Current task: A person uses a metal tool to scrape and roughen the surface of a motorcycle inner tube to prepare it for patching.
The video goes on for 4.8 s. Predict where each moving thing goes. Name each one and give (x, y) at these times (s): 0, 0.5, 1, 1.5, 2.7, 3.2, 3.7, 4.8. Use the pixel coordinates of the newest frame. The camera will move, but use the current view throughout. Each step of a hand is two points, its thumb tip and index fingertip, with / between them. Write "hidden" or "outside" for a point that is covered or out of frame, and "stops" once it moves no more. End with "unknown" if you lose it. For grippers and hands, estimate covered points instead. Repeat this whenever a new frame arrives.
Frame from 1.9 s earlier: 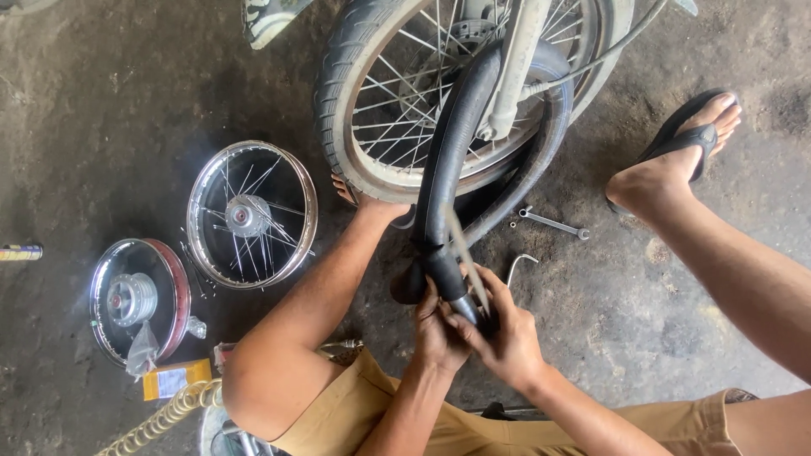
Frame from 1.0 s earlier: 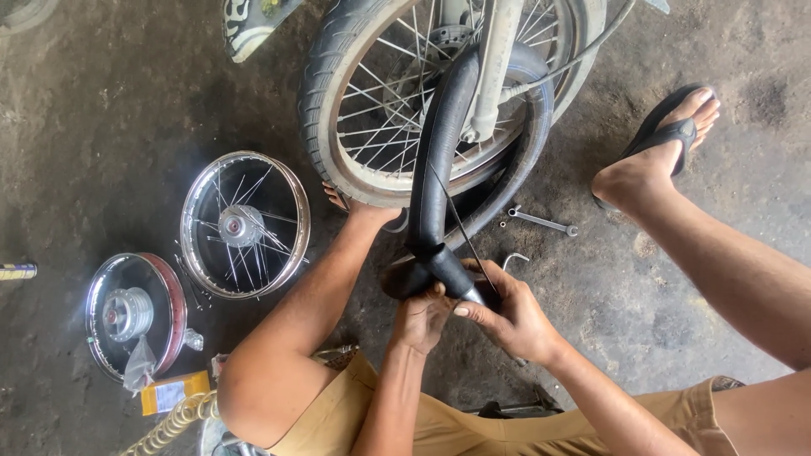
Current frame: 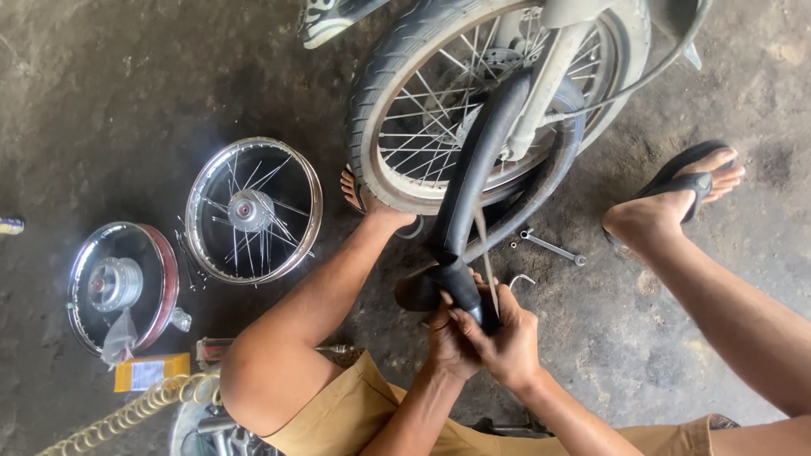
flat metal scraping blade: (487, 260) (560, 207) (468, 302) (492, 286) (481, 298) (504, 274) (501, 273) (500, 250)
tapered metal rod: (476, 317) (471, 332) (478, 338) (484, 343) (482, 339) (483, 332) (488, 331) (491, 331)
left hand: (449, 299)/(476, 281) (436, 288)/(454, 272) (437, 286)/(462, 282) (453, 297)/(468, 285) (453, 289)/(465, 288) (453, 287)/(460, 284) stops
right hand: (455, 319)/(473, 284) (559, 270)/(532, 275) (515, 268)/(496, 260) (502, 287)/(524, 256) (485, 293)/(507, 266) (501, 278)/(527, 255) (495, 283)/(523, 261) (531, 251)/(551, 244)

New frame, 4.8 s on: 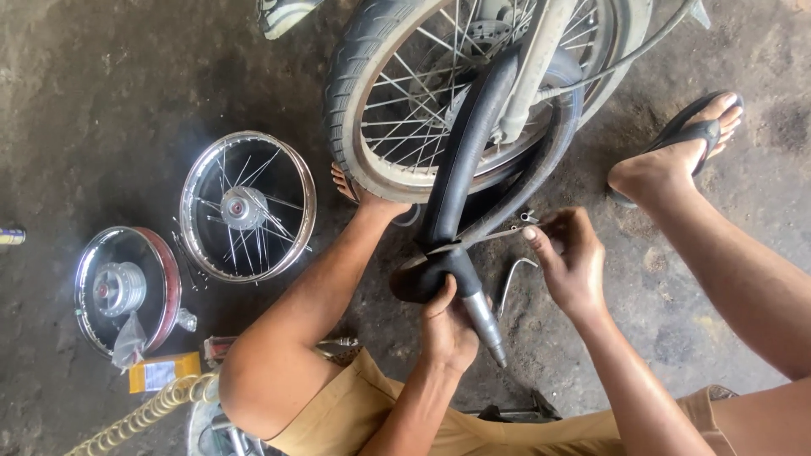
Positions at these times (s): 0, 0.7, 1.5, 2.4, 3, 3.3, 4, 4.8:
flat metal scraping blade: (488, 238) (547, 342) (556, 282) (435, 330) (433, 330) (452, 301) (441, 321) (474, 258)
tapered metal rod: (483, 320) (482, 330) (474, 323) (477, 327) (477, 325) (475, 322) (476, 332) (474, 336)
right hand: (519, 237)/(540, 229) (458, 293)/(470, 283) (505, 255)/(516, 239) (467, 283)/(484, 264) (467, 282)/(489, 264) (472, 276)/(492, 256) (470, 284)/(488, 264) (498, 254)/(522, 232)

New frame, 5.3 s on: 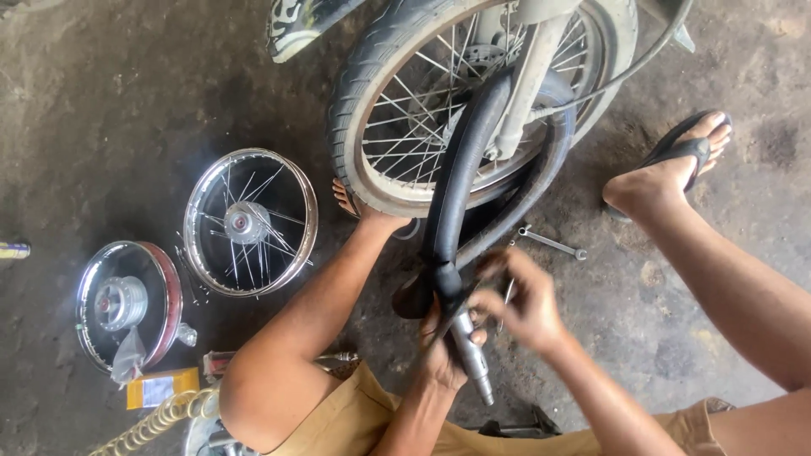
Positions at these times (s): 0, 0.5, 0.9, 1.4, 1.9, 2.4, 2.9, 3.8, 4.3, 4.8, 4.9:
black rubber inner tube: (450, 199) (446, 194) (454, 195) (453, 199) (456, 197) (457, 194) (457, 198) (449, 192) (437, 187) (461, 179) (455, 183)
flat metal scraping blade: (450, 319) (460, 303) (434, 345) (464, 276) (481, 283) (456, 313) (473, 271) (542, 222) (643, 164) (582, 172) (521, 206)
tapered metal rod: (470, 352) (468, 347) (475, 359) (472, 353) (474, 348) (475, 348) (475, 348) (468, 340) (461, 336) (470, 328) (467, 328)
left hand: (437, 299)/(456, 287) (438, 297)/(457, 289) (448, 298)/(472, 285) (442, 297)/(462, 284) (443, 298)/(461, 290) (450, 294)/(469, 284) (451, 298)/(464, 287) (436, 288)/(452, 276) (422, 290)/(445, 280) (434, 274)/(456, 264) (430, 275)/(452, 263)
right hand: (468, 296)/(484, 274) (478, 280)/(495, 266) (463, 313)/(480, 291) (478, 274)/(497, 254) (481, 284)/(498, 264) (475, 293)/(495, 277) (490, 265)/(512, 248) (549, 233)/(530, 240) (565, 215)/(556, 226) (537, 269)/(528, 261) (522, 274)/(518, 272)

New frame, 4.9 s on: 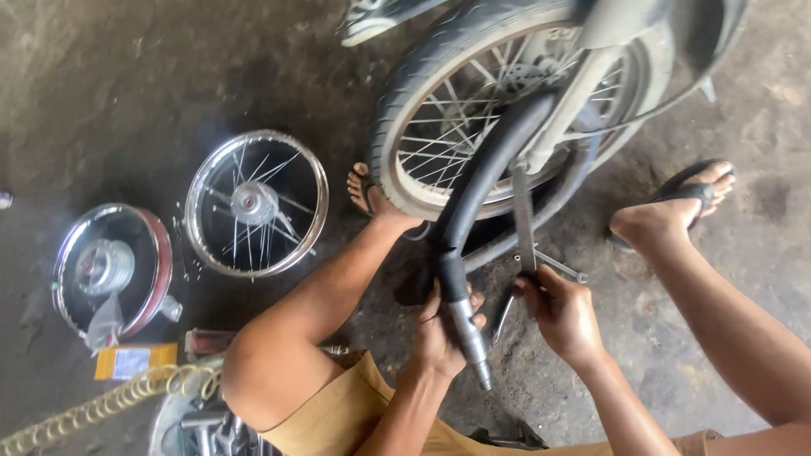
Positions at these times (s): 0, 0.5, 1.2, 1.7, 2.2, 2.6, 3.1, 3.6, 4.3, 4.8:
black rubber inner tube: (465, 200) (443, 206) (443, 207) (449, 206) (450, 205) (450, 207) (452, 205) (446, 208) (452, 207) (457, 212)
flat metal scraping blade: (525, 225) (427, 302) (439, 306) (458, 268) (469, 284) (461, 268) (430, 331) (460, 264) (467, 289) (469, 281)
tapered metal rod: (469, 337) (452, 337) (454, 340) (463, 336) (467, 334) (472, 336) (466, 340) (458, 347) (461, 343) (465, 354)
left hand: (437, 284)/(457, 274) (420, 287)/(436, 275) (423, 297)/(437, 286) (433, 295)/(445, 284) (440, 298)/(448, 288) (445, 300)/(448, 283) (437, 297)/(451, 284) (430, 295)/(446, 280) (430, 299)/(447, 286) (435, 307)/(456, 293)
right hand: (523, 288)/(518, 286) (457, 280)/(466, 255) (452, 295)/(475, 261) (475, 272)/(506, 247) (468, 294)/(493, 268) (480, 267)/(511, 246) (461, 299)/(483, 259) (481, 260)/(509, 245) (468, 283)/(498, 264) (471, 290)/(494, 257)

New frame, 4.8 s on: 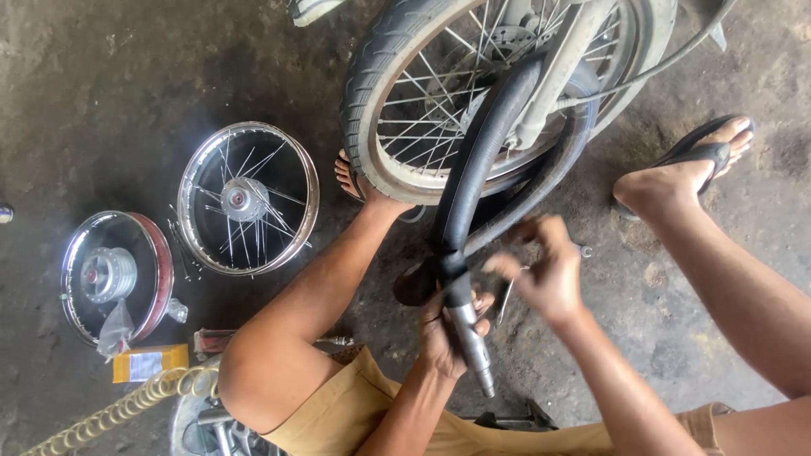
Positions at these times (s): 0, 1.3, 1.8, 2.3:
flat metal scraping blade: (475, 266) (467, 265) (420, 340) (481, 262)
right hand: (478, 276)/(504, 239) (479, 270)/(505, 248) (464, 293)/(492, 269) (500, 256)/(534, 233)

